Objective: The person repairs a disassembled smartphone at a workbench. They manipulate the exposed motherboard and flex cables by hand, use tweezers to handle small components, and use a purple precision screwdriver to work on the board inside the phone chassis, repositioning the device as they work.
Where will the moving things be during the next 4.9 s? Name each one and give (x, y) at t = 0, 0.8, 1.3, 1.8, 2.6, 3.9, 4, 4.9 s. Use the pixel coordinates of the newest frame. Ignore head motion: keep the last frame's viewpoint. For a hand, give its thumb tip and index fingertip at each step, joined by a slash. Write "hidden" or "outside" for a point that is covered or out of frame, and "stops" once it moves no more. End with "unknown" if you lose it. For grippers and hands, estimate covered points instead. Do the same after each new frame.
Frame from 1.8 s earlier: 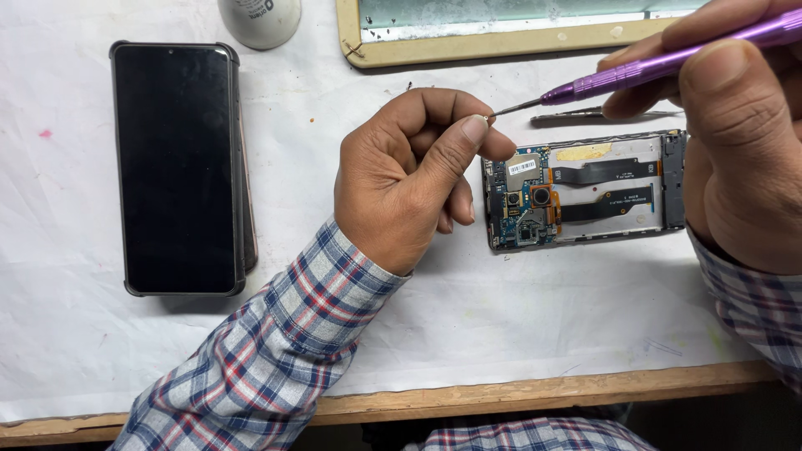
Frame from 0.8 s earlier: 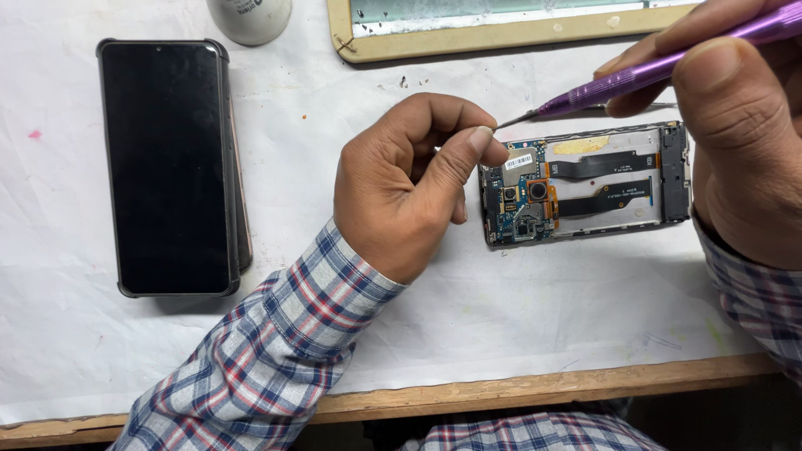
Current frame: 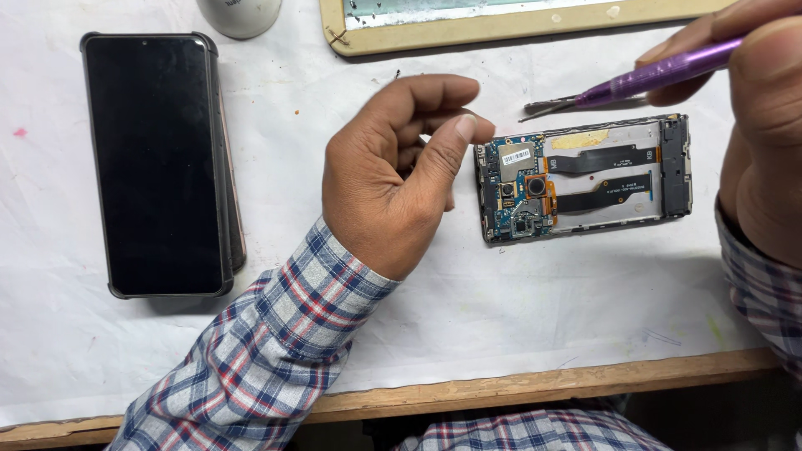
purple precision screwdriver: (683, 68) (683, 115) (670, 117) (650, 114) (636, 110) (570, 124) (563, 122) (538, 133)
left hand: (462, 121)/(464, 93) (466, 208)/(474, 199) (459, 231)/(502, 196) (459, 232)/(502, 196) (464, 227)/(503, 193) (556, 145)/(557, 120) (531, 151)/(521, 124) (471, 217)/(477, 219)
right hand: (740, 88)/(686, 89) (664, 124)/(671, 91) (633, 129)/(648, 95) (602, 130)/(620, 97) (586, 133)/(613, 98) (577, 151)/(559, 126) (576, 147)/(557, 124) (555, 142)/(541, 117)

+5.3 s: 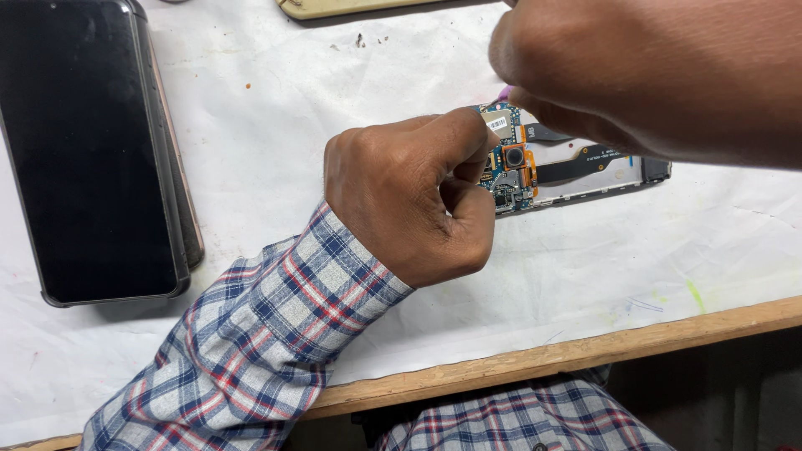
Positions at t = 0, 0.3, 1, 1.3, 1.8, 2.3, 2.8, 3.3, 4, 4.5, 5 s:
purple precision screwdriver: (508, 93) (510, 96) (502, 96) (513, 57) outside outside outside outside (672, 124) (658, 143) (661, 154)
left hand: (449, 182)/(459, 180) (453, 181)/(467, 172) (447, 182)/(460, 173) (448, 177)/(457, 174) (442, 181)/(447, 178) (442, 176)/(447, 177) (441, 174)/(447, 174) (438, 169)/(444, 166) (414, 147)/(420, 122) (419, 141)/(420, 125) (420, 134)/(419, 136)
right hand: (546, 117)/(571, 95) (540, 106)/(553, 85) (537, 114)/(566, 98) (536, 110)/(565, 93) (519, 58)/(543, 45) unknown

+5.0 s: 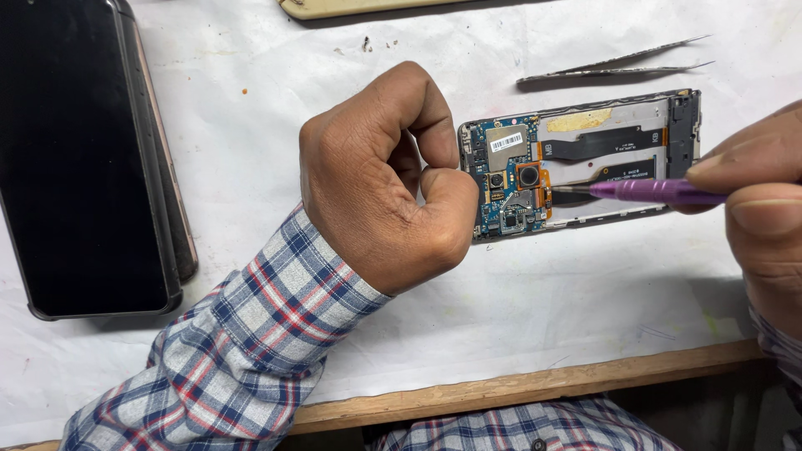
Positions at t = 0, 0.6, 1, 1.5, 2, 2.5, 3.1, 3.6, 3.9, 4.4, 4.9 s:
purple precision screwdriver: (689, 192) (692, 235) (684, 234) (681, 233) (700, 224) (694, 231) (620, 221) (583, 228) (582, 227) (575, 231) (584, 222)
left hand: (425, 165)/(424, 170) (427, 166)/(423, 173) (427, 165)/(426, 170) (430, 165)/(430, 165) (547, 227)/(559, 188) (604, 260)/(601, 228) (461, 171)/(480, 139) (456, 175)/(472, 130) stops
right hand: (740, 196)/(710, 198) (680, 247)/(670, 227) (665, 245)/(657, 218) (657, 246)/(651, 220) (617, 244)/(646, 202) (630, 261)/(655, 178) (626, 254)/(644, 214) (599, 239)/(596, 189) (605, 233)/(629, 197) (611, 218)/(602, 184) (608, 241)/(639, 194)

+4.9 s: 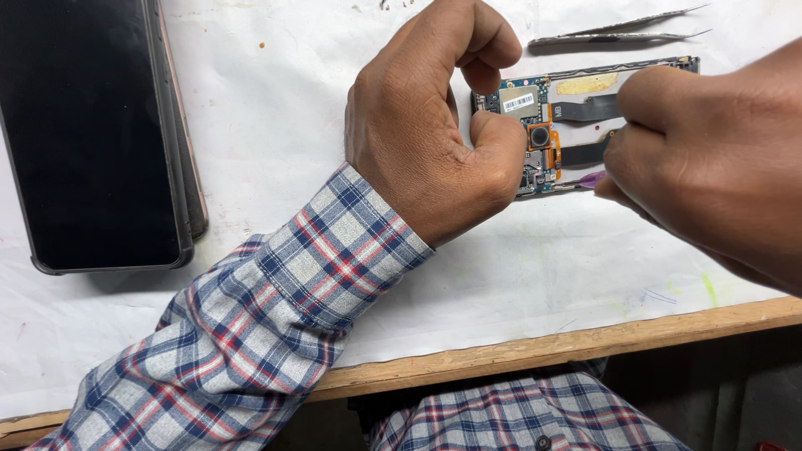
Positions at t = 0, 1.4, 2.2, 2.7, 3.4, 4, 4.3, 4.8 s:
purple precision screwdriver: (594, 180) (593, 181) (592, 182) (714, 36) outside outside outside outside
left hand: (478, 114)/(503, 63) (477, 111)/(505, 57) (479, 111)/(504, 56) (468, 114)/(476, 88) (476, 120)/(488, 100) (477, 122)/(489, 96) (475, 122)/(486, 95) (452, 101)/(440, 90)
right hand: (617, 198)/(647, 151) (624, 188)/(640, 150) (624, 183)/(631, 146) (659, 96)/(645, 82) outside outside outside outside

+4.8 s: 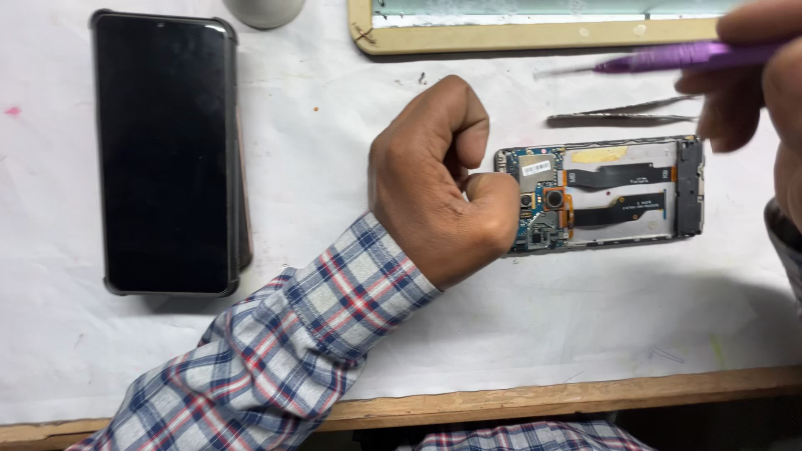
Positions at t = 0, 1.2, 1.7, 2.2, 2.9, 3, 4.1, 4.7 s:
purple precision screwdriver: (695, 56) (693, 139) (691, 151) (690, 172) (676, 186) (676, 184) (686, 133) (683, 133)
right hand: (777, 71)/(717, 60) (739, 131)/(698, 132) (749, 138)/(704, 146) (750, 152)/(703, 157) (737, 168)/(694, 168) (737, 167)/(694, 168) (741, 122)/(705, 137) (737, 118)/(702, 135)

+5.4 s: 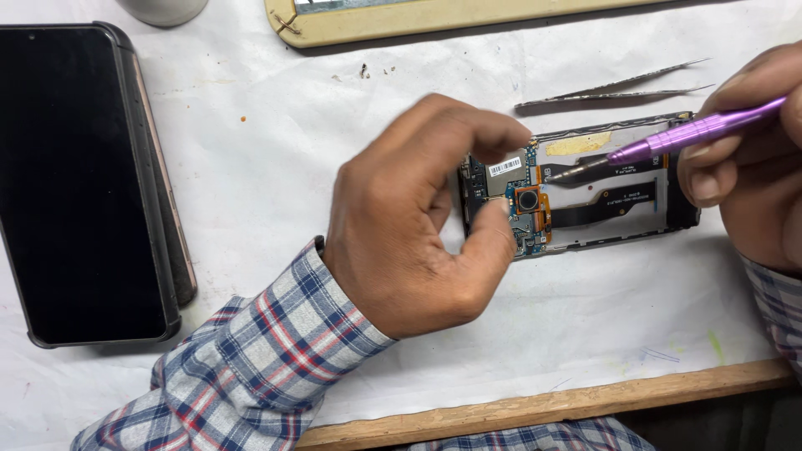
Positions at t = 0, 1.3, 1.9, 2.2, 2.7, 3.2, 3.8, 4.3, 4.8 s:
purple precision screwdriver: (695, 130) (692, 159) (692, 167) (704, 135) (691, 145) (687, 149) (689, 115) (672, 106) (632, 123)
left hand: (484, 204)/(509, 144) (520, 203)/(520, 193) (526, 203)/(527, 188) (510, 199)/(512, 183) (496, 209)/(503, 192) (500, 208)/(503, 191) (508, 199)/(498, 178) (593, 168)/(594, 130) (533, 164)/(565, 108)
right hand: outside/(734, 111) (782, 127)/(715, 131) (774, 165)/(717, 154) (765, 114)/(706, 124) (717, 165)/(694, 133) (692, 175)/(683, 136) (626, 128)/(662, 98) (591, 137)/(616, 118) (614, 167)/(611, 133)

